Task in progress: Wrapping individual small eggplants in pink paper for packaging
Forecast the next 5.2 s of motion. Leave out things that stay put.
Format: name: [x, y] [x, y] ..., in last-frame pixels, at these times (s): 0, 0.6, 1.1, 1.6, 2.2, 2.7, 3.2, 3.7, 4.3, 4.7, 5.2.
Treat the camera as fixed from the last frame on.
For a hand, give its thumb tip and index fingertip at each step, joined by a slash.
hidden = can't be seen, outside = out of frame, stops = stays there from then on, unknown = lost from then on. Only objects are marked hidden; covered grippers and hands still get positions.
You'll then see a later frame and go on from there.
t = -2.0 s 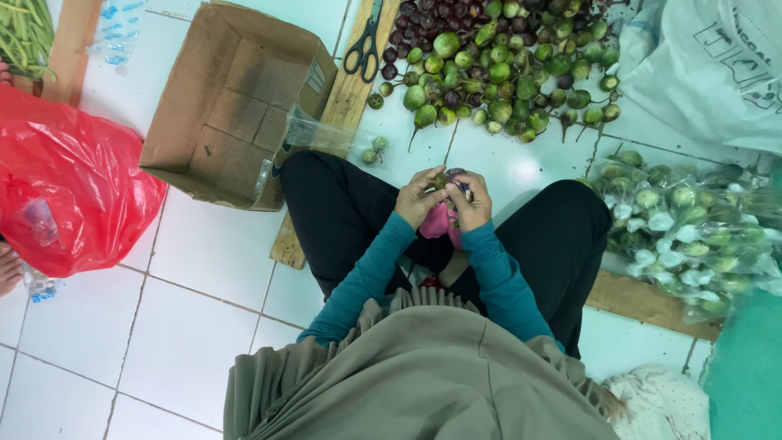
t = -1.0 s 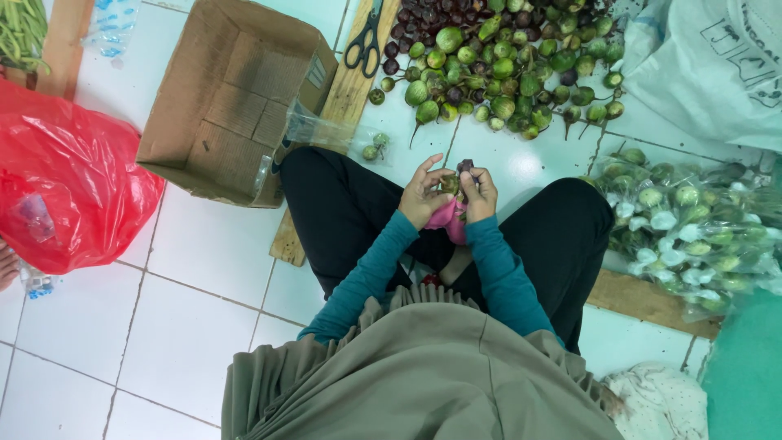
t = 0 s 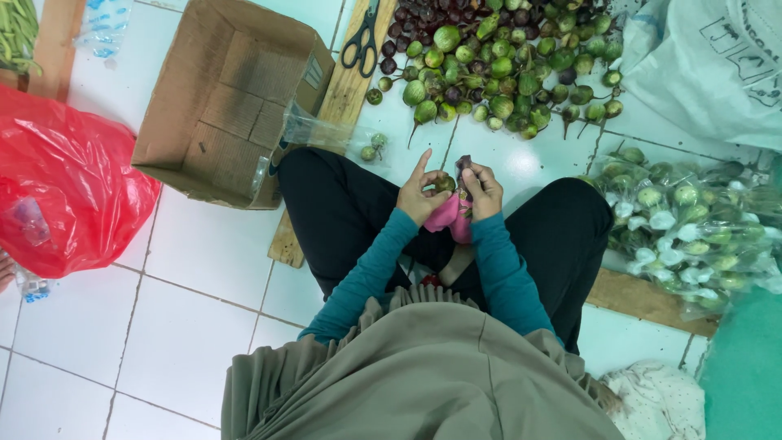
small green eggplant: [444, 185] [450, 192] [447, 193] [428, 186] [435, 182] [435, 181] [436, 182] [436, 191] [437, 187] stops
pink patterned cloth: [452, 210] [449, 215] [452, 216] [471, 199] [451, 201] [450, 204] [446, 210] stops
left hand: [449, 193]/[428, 150] [449, 196]/[441, 160] [445, 186]/[446, 165] [425, 176]/[430, 178] [429, 177]/[438, 183] [432, 176]/[432, 182] [426, 176]/[426, 182] [431, 178]/[431, 182] [438, 180]/[438, 181] [430, 182]/[432, 176] [423, 179]/[430, 175]
right hand: [466, 170]/[464, 165] [457, 178]/[455, 182] [458, 176]/[459, 176] [488, 161]/[486, 161] [459, 164]/[459, 160] [455, 168]/[457, 161] [448, 176]/[451, 168] [443, 176]/[446, 175] [454, 170]/[449, 172] [438, 178]/[441, 164] [452, 172]/[452, 163]

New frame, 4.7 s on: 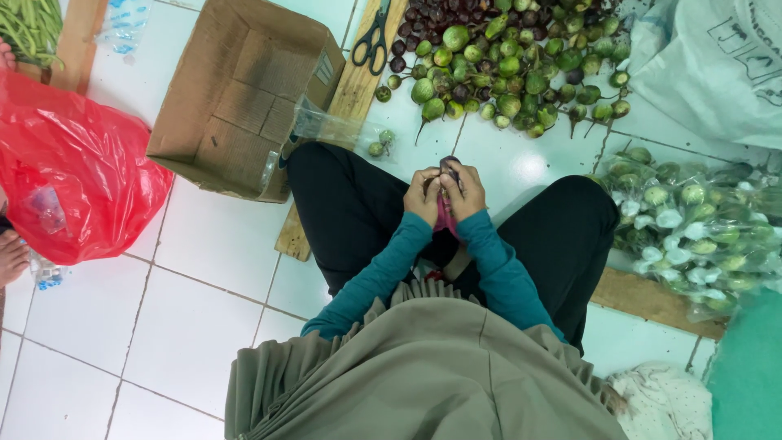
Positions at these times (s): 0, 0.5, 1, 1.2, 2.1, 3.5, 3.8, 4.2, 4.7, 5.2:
small green eggplant: [443, 181] [442, 178] [446, 183] [446, 181] hidden hidden [455, 182] [443, 176] [429, 169] [434, 169]
left hand: [436, 178]/[439, 172] [430, 175]/[436, 171] [441, 178]/[445, 173] [443, 177]/[443, 172] [446, 183]/[451, 179] [439, 175]/[443, 169] [448, 179]/[451, 169] [429, 171]/[432, 164] [421, 166]/[423, 159] [432, 168]/[428, 158]
right hand: [445, 174]/[448, 161] [458, 168]/[459, 160] [454, 173]/[452, 168] [452, 174]/[455, 168] [460, 168]/[460, 171] [445, 178]/[446, 170] [467, 164]/[467, 163] [435, 182]/[437, 166] [441, 184]/[434, 172] [449, 182]/[444, 161]

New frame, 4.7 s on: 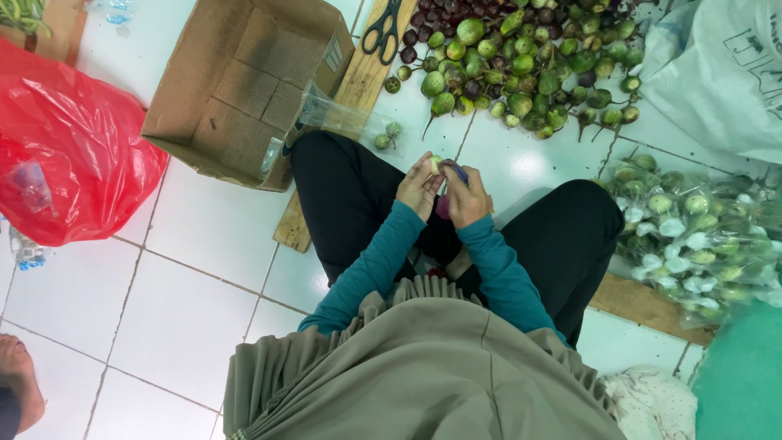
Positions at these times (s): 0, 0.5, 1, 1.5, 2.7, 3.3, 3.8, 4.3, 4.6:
small green eggplant: [435, 164] [442, 165] [439, 168] [428, 174] [426, 163] [450, 169] [451, 171] [456, 177] [448, 174]
pink patterned cloth: [446, 197] [449, 196] [453, 200] [463, 198] [476, 219] [480, 186] stops
left hand: [428, 161]/[430, 154] [440, 164]/[435, 153] [451, 169]/[442, 155] [446, 184]/[452, 163] [422, 150]/[433, 141] [453, 168]/[452, 155] [454, 170]/[452, 157] [458, 176]/[456, 163] [452, 173]/[452, 160]
right hand: [450, 180]/[444, 168] [457, 178]/[453, 156] [458, 178]/[456, 160] [477, 194]/[492, 179] [529, 206]/[518, 226] [453, 190]/[463, 166] [451, 191]/[463, 165] [460, 192]/[469, 166] [453, 196]/[455, 170]

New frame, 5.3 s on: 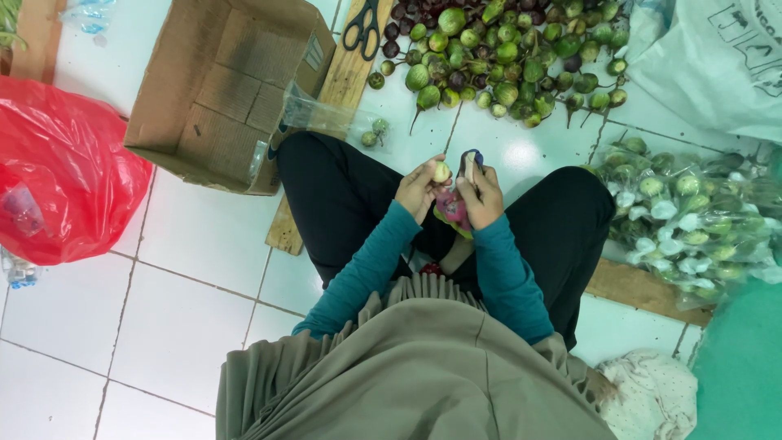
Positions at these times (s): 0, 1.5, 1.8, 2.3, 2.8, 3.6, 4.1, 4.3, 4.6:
small green eggplant: [440, 172] [450, 170] [448, 166] [444, 168] [445, 178] [424, 169] stops
pink patterned cloth: [456, 199] [457, 204] [455, 196] [458, 181] [455, 186] [468, 186] stops
left hand: [433, 163]/[443, 157] [444, 165]/[453, 156] [446, 166]/[447, 150] [441, 168]/[442, 159] [445, 173]/[446, 162] [423, 165]/[426, 156] stops
right hand: [463, 181]/[472, 155] [467, 174]/[468, 170] [466, 178]/[470, 164] [457, 177]/[449, 165] [457, 176]/[451, 162] [439, 189]/[434, 170] [447, 186]/[441, 168] [442, 187]/[435, 171] [441, 188]/[433, 172]

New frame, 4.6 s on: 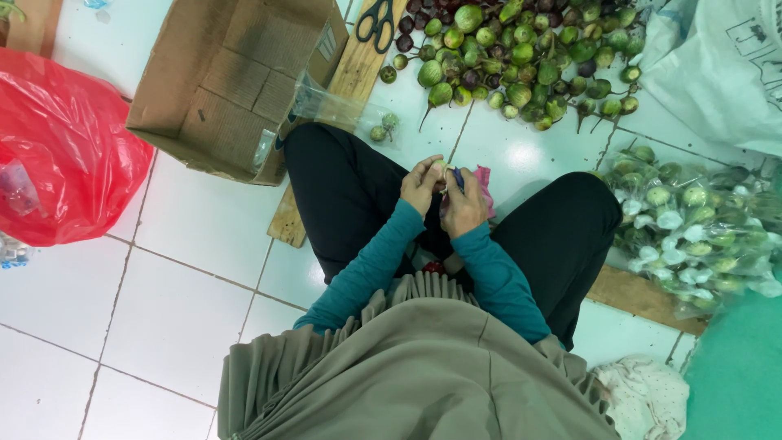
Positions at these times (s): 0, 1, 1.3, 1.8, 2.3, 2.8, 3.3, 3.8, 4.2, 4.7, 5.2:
small green eggplant: [439, 170] [454, 180] [444, 162] [449, 169] [440, 171] [434, 168] [439, 167] [443, 172] [433, 170] [438, 172] [441, 169]
pink patterned cloth: [475, 186] [457, 199] [477, 182] [471, 184] [485, 184] [487, 189] [481, 182] [478, 186] [481, 186] [485, 186] [474, 184]
left hand: [437, 164]/[441, 156] [452, 177]/[456, 165] [440, 161]/[445, 146] [446, 169]/[449, 154] [445, 178]/[439, 154] [439, 175]/[428, 146] [437, 169]/[432, 149] [440, 171]/[442, 157] [441, 171]/[428, 150] [443, 174]/[429, 144] [442, 172]/[425, 144]
right hand: [452, 187]/[445, 170] [467, 171]/[459, 155] [455, 180]/[456, 162] [460, 175]/[462, 155] [455, 181]/[447, 160] [452, 181]/[439, 164] [470, 175]/[463, 153] [463, 178]/[458, 159] [458, 180]/[443, 166] [460, 184]/[443, 170] [471, 179]/[451, 167]

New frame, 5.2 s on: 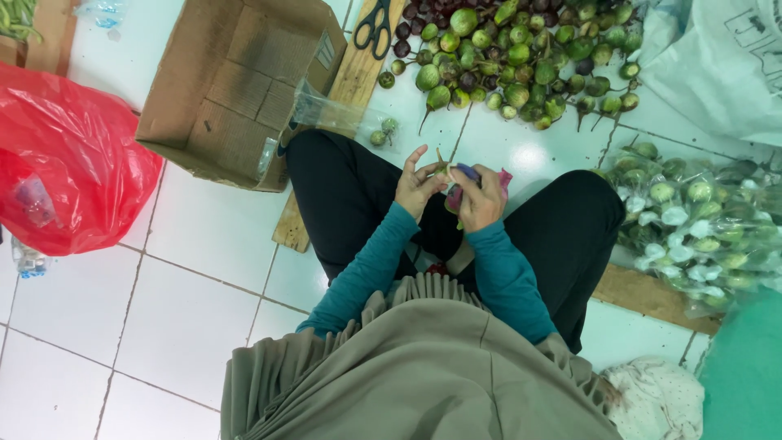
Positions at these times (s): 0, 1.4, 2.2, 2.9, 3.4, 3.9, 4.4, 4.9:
left hand: [443, 174]/[425, 147] [437, 169]/[434, 149] [422, 161]/[427, 153] [435, 165]/[424, 146] [440, 169]/[414, 143] [438, 174]/[415, 142] [436, 169]/[432, 146] [432, 172]/[436, 155]
right hand: [471, 180]/[451, 169] [462, 178]/[449, 167] [455, 177]/[445, 158] [449, 177]/[442, 156] [455, 177]/[450, 156] [457, 178]/[443, 161] [452, 180]/[441, 162] [466, 174]/[453, 157]

